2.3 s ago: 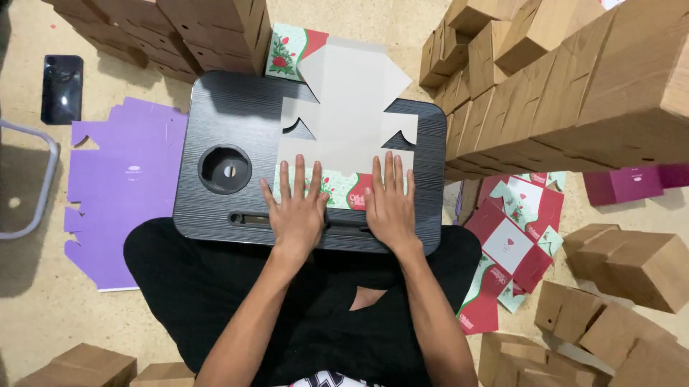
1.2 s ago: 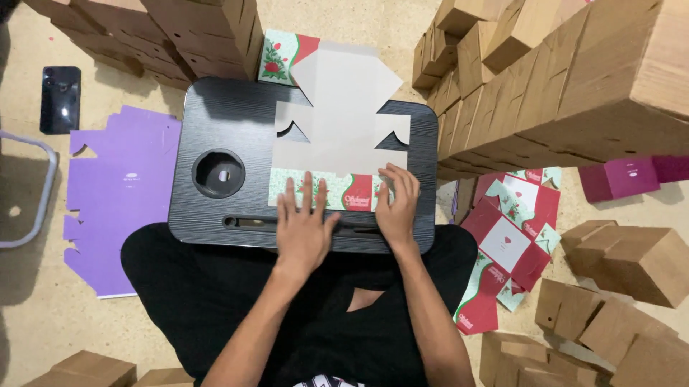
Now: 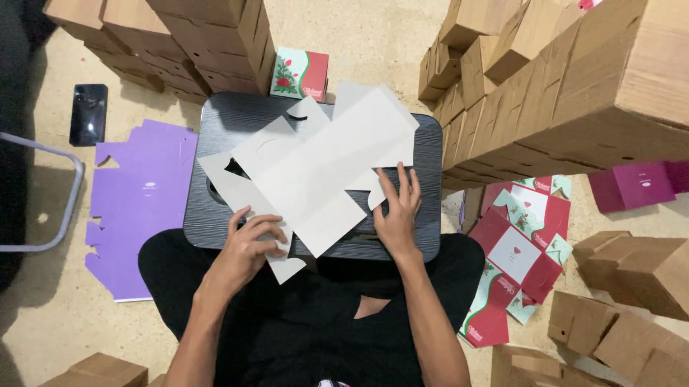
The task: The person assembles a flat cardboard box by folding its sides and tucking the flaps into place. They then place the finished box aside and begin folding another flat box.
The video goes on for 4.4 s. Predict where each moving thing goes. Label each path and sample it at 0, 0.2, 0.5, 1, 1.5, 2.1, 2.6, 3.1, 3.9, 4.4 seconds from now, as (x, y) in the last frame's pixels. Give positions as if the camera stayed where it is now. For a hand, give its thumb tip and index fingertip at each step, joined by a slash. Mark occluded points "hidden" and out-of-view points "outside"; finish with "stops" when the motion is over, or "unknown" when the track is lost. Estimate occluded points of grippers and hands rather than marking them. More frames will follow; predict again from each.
red and mint floral folding box with white interior: (312, 177) (316, 174) (324, 180) (344, 182) (344, 181) (344, 178) (345, 177) (349, 178) stops
left hand: (269, 249)/(280, 258) (250, 244)/(266, 253) (239, 210)/(249, 217) (269, 199)/(258, 200) (276, 197)/(265, 169) (277, 197)/(268, 171) (241, 175)/(248, 175) (277, 132)/(252, 115) (271, 154)/(275, 150) (291, 180)/(286, 148)
right hand: (383, 202)/(379, 171) (378, 206)/(355, 194) (374, 234)/(348, 216) (385, 241)/(366, 223) (314, 241)/(313, 217) (294, 226)/(296, 205) (279, 237)/(275, 208) (283, 241)/(278, 222) (285, 231)/(275, 221) (284, 231)/(277, 222)

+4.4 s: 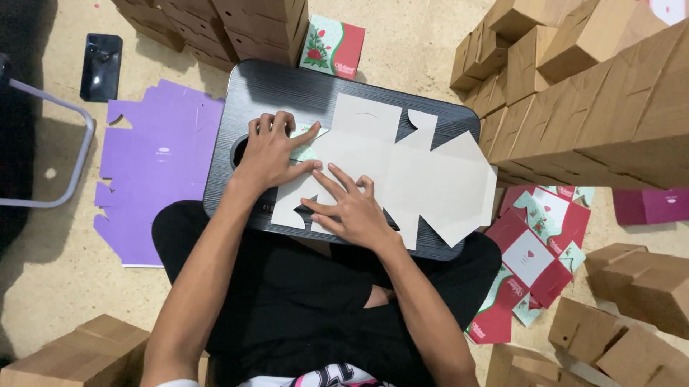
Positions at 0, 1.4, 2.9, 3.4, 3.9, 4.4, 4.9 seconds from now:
brown wood-patterned cardboard box: (668, 110) (668, 110) (668, 110) (668, 110) (668, 110) (330, 276) (335, 290)
left hand: (320, 166)/(317, 131) (349, 204)/(354, 171) (343, 203)/(345, 200) (341, 201)/(344, 197) (344, 196)/(343, 193) stops
right hand: (310, 218)/(302, 207) (361, 189)/(355, 199) (403, 242)/(393, 228) (405, 273)/(415, 220) (408, 287)/(421, 206) (317, 331)/(317, 271) (333, 332)/(321, 270)

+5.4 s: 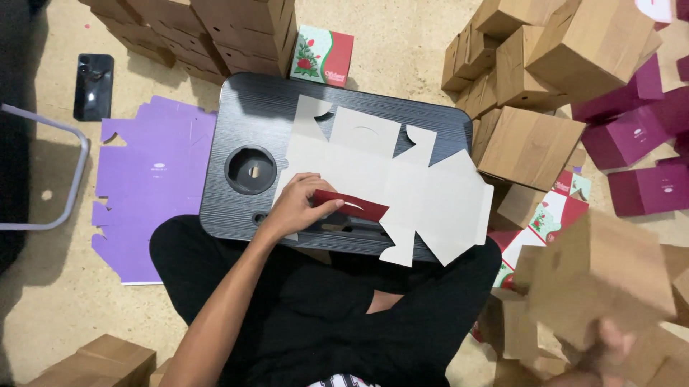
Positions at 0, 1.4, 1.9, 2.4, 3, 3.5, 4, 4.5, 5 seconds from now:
red and mint floral folding box with white interior: (379, 177) (378, 177) (377, 177) (377, 168) (378, 163) stops
right hand: (606, 324)/(621, 294) (419, 252)/(426, 240) (386, 218)/(383, 211) (382, 207)/(385, 184) (408, 207)/(412, 190) (404, 201)/(393, 194) (381, 198)/(371, 183) (378, 201)/(365, 188) (384, 201)/(382, 195)

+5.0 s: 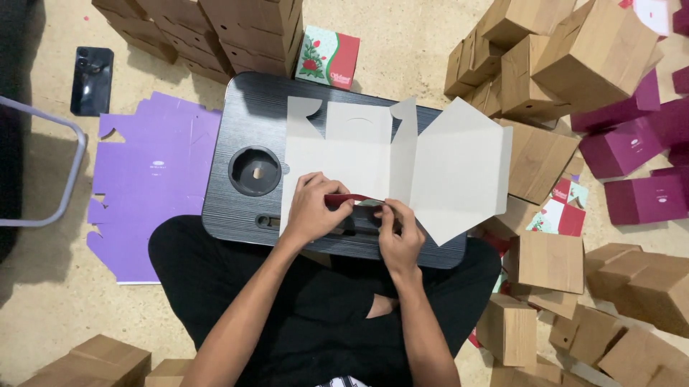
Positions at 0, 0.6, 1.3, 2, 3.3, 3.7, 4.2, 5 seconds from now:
red and mint floral folding box with white interior: (385, 164) (379, 165) (382, 163) (383, 163) (378, 159) (372, 173) (397, 187) (392, 191)
left hand: (353, 203)/(347, 201) (354, 204)/(349, 202) (356, 229)/(333, 171) (324, 207)/(326, 208) (353, 206)/(351, 209) (359, 219)/(359, 217) (399, 255)/(409, 246) (356, 236)/(368, 228)
right hand: (388, 204)/(386, 197) (375, 205)/(372, 199) (374, 204)/(375, 203) (379, 203)/(382, 205) (375, 201)/(365, 205) (417, 183)/(408, 180) (392, 264)/(384, 255) (403, 250)/(398, 239)

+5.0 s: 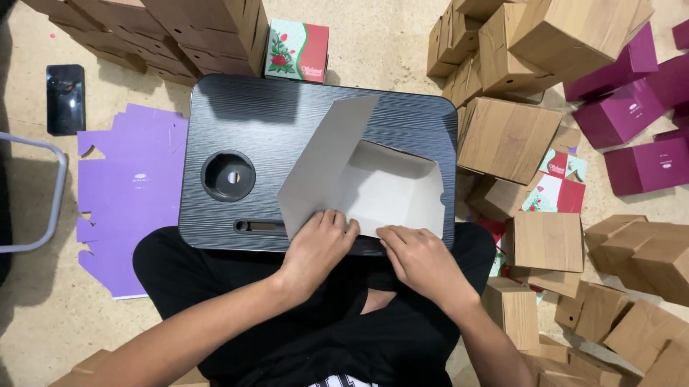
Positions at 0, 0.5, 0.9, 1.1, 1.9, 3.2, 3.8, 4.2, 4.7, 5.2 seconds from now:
red and mint floral folding box with white interior: (368, 185) (365, 178) (359, 174) (358, 172) (358, 163) (355, 163) (359, 175) (351, 177) (351, 174) (350, 171)
left hand: (335, 234)/(348, 224) (347, 218)/(353, 218) (338, 219)/(345, 219) (338, 215)/(347, 210) (354, 206)/(362, 195) (368, 209)/(379, 199) (316, 262)/(341, 243) (337, 230)/(339, 225) (347, 221)/(355, 206) (347, 220)/(356, 206)
right hand: (383, 245)/(378, 234) (404, 245)/(395, 233) (428, 237)/(405, 238) (421, 237)/(404, 239) (400, 197)/(395, 190) (388, 207)/(388, 201) (389, 205)/(393, 215) (375, 212)/(382, 220) (374, 211)/(377, 220) (364, 212)/(365, 216)

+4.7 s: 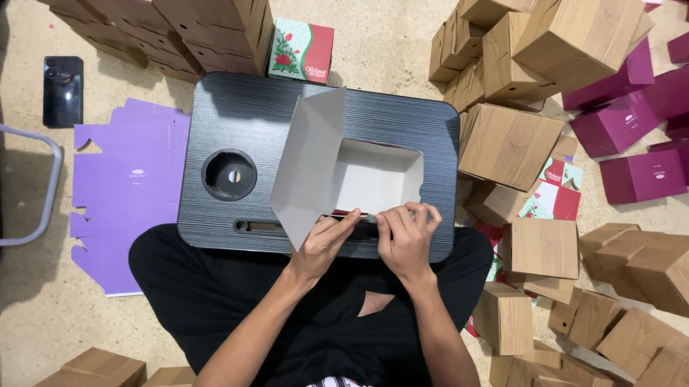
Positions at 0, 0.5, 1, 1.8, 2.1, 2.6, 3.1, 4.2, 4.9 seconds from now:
red and mint floral folding box with white interior: (355, 177) (354, 174) (341, 152) (357, 145) (357, 144) (357, 166) (365, 163) (358, 155) (358, 148)
left hand: (350, 224)/(359, 209) (349, 223)/(360, 209) (321, 182)/(303, 167) (328, 153)/(308, 135) (301, 130)/(267, 90) (327, 171)/(313, 134) (326, 172)/(322, 147) (334, 200)/(327, 173) (330, 189)/(331, 177)
right hand: (377, 215)/(379, 224) (367, 215)/(367, 219) (374, 217)/(366, 208) (397, 150)/(405, 125) (448, 137)/(442, 106) (410, 159)/(407, 137) (401, 159)/(411, 126) (382, 192)/(394, 167) (391, 179)/(389, 169)

